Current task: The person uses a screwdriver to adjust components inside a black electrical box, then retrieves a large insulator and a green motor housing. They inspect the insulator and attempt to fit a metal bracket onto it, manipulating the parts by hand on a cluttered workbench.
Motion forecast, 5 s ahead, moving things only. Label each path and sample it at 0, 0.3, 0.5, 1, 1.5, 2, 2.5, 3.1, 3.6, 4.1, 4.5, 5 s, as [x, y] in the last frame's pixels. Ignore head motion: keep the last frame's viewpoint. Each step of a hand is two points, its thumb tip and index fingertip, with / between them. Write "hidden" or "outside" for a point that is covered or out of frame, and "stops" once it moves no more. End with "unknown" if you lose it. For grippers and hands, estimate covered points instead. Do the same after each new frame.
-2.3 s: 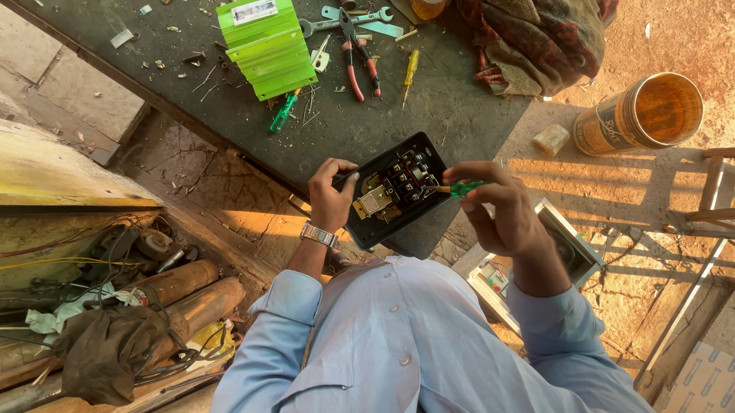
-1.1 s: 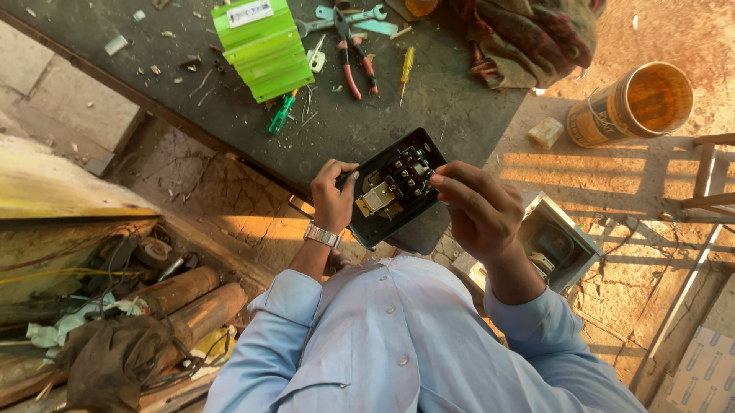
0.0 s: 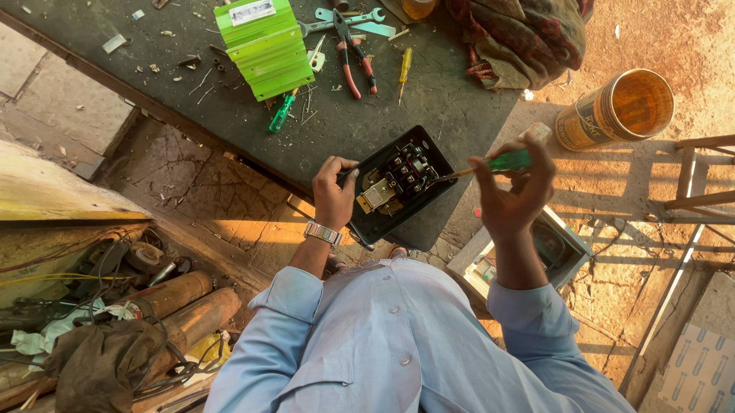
long green-handled screwdriver: [482, 168] [503, 167] [484, 174] [439, 181] [457, 176] [452, 149] [440, 140] [471, 121] [412, 131] [413, 132] [428, 112] [427, 115]
right hand: [472, 160]/[521, 136] [502, 155]/[561, 138] [482, 167]/[525, 149] [452, 185]/[448, 179] [451, 175]/[469, 160] [455, 147]/[487, 124] [443, 137]/[462, 109] [487, 103]/[533, 73] [427, 109]/[408, 90] [417, 111]/[405, 98] [422, 103]/[430, 67] [433, 102]/[449, 61]

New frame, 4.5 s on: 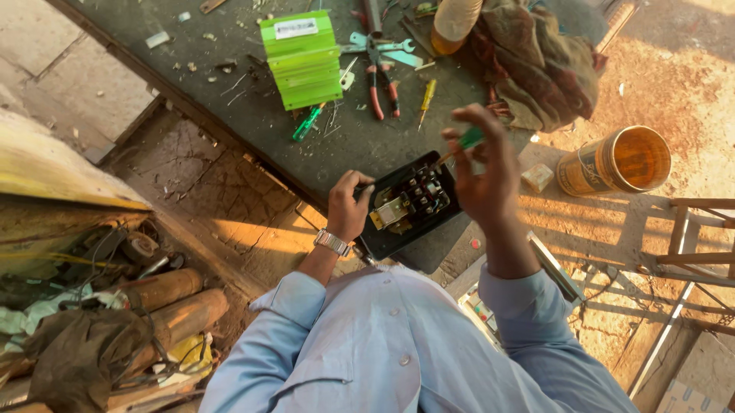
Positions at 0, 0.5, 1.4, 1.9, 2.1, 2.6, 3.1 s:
long green-handled screwdriver: [458, 146] [457, 149] [434, 164] [433, 162] [451, 154] [456, 170] [530, 170]
left hand: [371, 186]/[369, 184] [372, 186]/[369, 185] [374, 189]/[372, 186] [371, 187]/[369, 185] [373, 186]/[370, 184] [345, 208]/[331, 200] [373, 241]/[367, 257]
right hand: [453, 136]/[468, 106] [463, 137]/[487, 103] [440, 154]/[429, 144] [443, 148]/[435, 143] [448, 155]/[451, 133] [472, 170]/[480, 152] [564, 172]/[588, 159]

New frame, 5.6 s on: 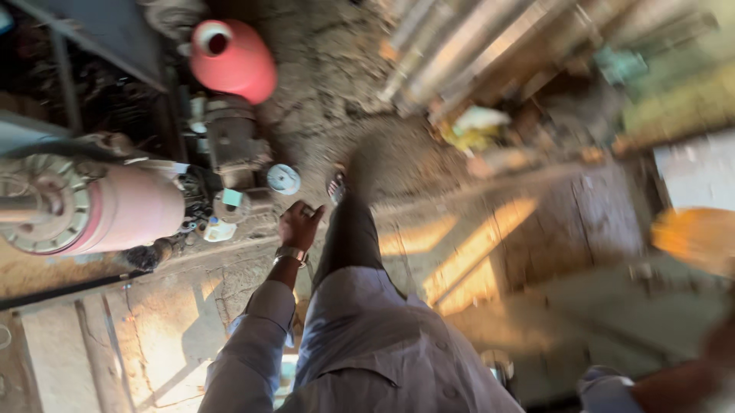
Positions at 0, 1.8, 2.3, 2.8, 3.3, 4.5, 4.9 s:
right hand: [703, 266]/outside [241, 108]/[209, 53] [332, 109]/[321, 59] [561, 70]/[558, 53] [638, 309]/[645, 306] outside outside

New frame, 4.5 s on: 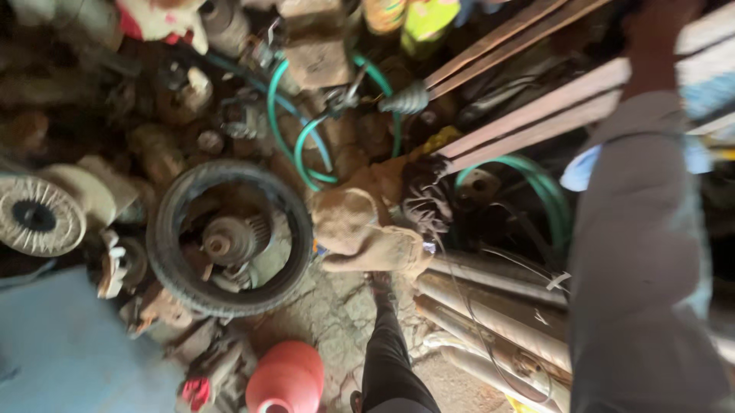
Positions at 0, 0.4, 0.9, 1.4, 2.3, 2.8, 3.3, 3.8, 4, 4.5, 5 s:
slotted wooden beam with ribbed cone insulator: [505, 46] [525, 13] [465, 182] [429, 295] [351, 320] [373, 402] outside outside outside outside outside
left hand: [305, 301]/[293, 291] [303, 293]/[287, 277] [318, 325]/[302, 305] [287, 250]/[325, 236] [357, 306]/[363, 277] [399, 375]/[404, 360] outside outside outside outside outside
right hand: outside [539, 40]/[555, 37] [502, 176]/[521, 170] [533, 330]/[538, 328] outside outside outside outside outside outside outside

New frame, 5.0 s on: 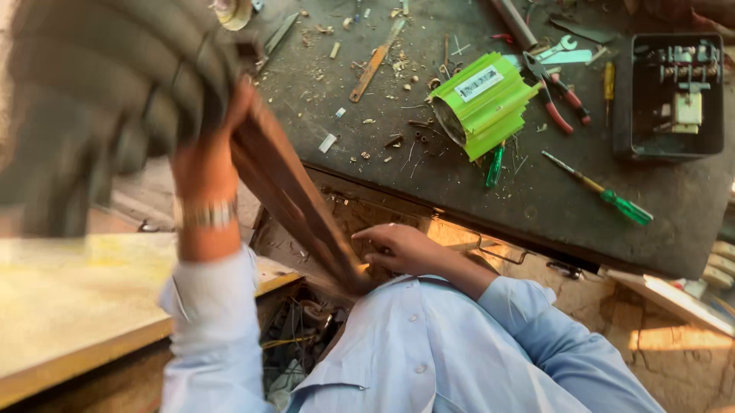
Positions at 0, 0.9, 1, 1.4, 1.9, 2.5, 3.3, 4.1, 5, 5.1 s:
slotted wooden beam with ribbed cone insulator: [253, 149] [356, 80] [357, 79] [349, 75] [348, 47] stops
green finned motor housing: [482, 103] [482, 103] [482, 103] [482, 103] [484, 110] [515, 124] [540, 124] [536, 125] [530, 117] [531, 115]
left hand: [249, 111]/[220, 84] [402, 35]/[372, 22] [398, 32]/[362, 19] [381, 44]/[358, 22] [378, 93]/[370, 67] [392, 102]/[391, 81] [490, 121]/[484, 111] [489, 120]/[481, 121] [490, 112]/[483, 108] [489, 112]/[482, 108]
right hand: [369, 260]/[356, 236] [485, 186]/[487, 164] [491, 184]/[494, 162] [506, 135]/[517, 116] [502, 89]/[531, 72] [546, 113]/[566, 98] [567, 137]/[584, 126] [567, 139]/[586, 132] [564, 133]/[583, 126] [564, 132]/[583, 126]

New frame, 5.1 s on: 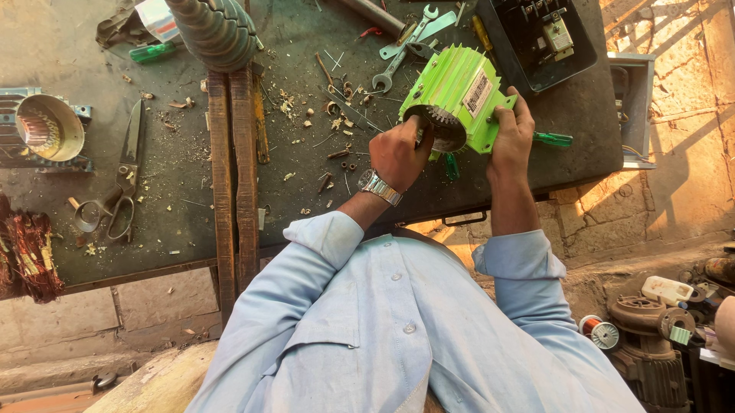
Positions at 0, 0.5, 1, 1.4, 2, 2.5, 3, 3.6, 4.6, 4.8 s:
slotted wooden beam with ribbed cone insulator: [233, 135] [233, 135] [233, 135] [233, 135] [233, 135] [233, 135] [233, 135] [235, 168] [308, 215] [375, 266]
green finned motor housing: [457, 99] [455, 99] [453, 97] [454, 97] [444, 98] [430, 115] stops
small thin wire piece: hidden hidden hidden hidden [395, 167] [323, 200] [312, 217] [334, 198] hidden hidden
left hand: [431, 130]/[420, 126] [434, 141]/[428, 136] [431, 138]/[425, 134] [435, 132]/[428, 130] [392, 174]/[388, 174] [317, 208]/[312, 207] [306, 220]/[305, 218] [261, 182]/[203, 144] [327, 276]/[271, 227] [393, 316]/[343, 265]
right hand: [502, 108]/[510, 89] [500, 107]/[508, 86] [499, 103]/[508, 82] [499, 101]/[510, 79] [490, 92]/[502, 70] [476, 124]/[505, 86] [315, 194]/[307, 196] [354, 189]/[348, 197] [452, 208]/[440, 210] [497, 224]/[484, 223]

